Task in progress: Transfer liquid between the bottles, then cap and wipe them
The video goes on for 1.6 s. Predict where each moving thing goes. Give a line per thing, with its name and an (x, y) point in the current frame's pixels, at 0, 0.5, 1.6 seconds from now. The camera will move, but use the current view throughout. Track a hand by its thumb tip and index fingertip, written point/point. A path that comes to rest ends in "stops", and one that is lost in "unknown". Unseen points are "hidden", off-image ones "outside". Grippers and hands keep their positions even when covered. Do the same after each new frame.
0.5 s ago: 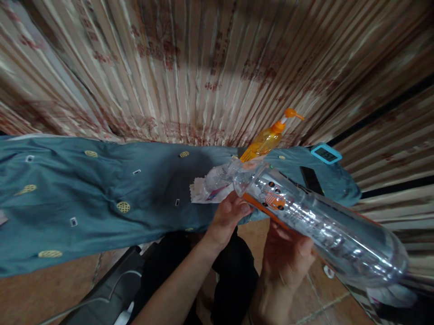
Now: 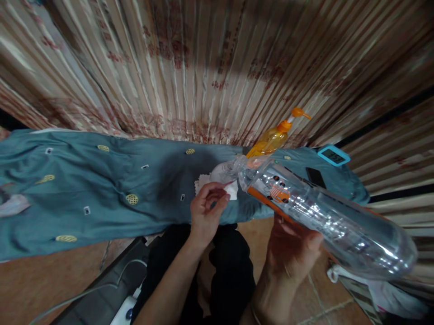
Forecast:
large clear plastic bottle with orange label: (329, 219) (313, 200) (330, 227)
left hand: (230, 193)/(223, 186) (235, 182)/(221, 159) (235, 182)/(223, 166)
right hand: (313, 229)/(314, 203) (319, 212)/(309, 196) (308, 232)/(315, 210)

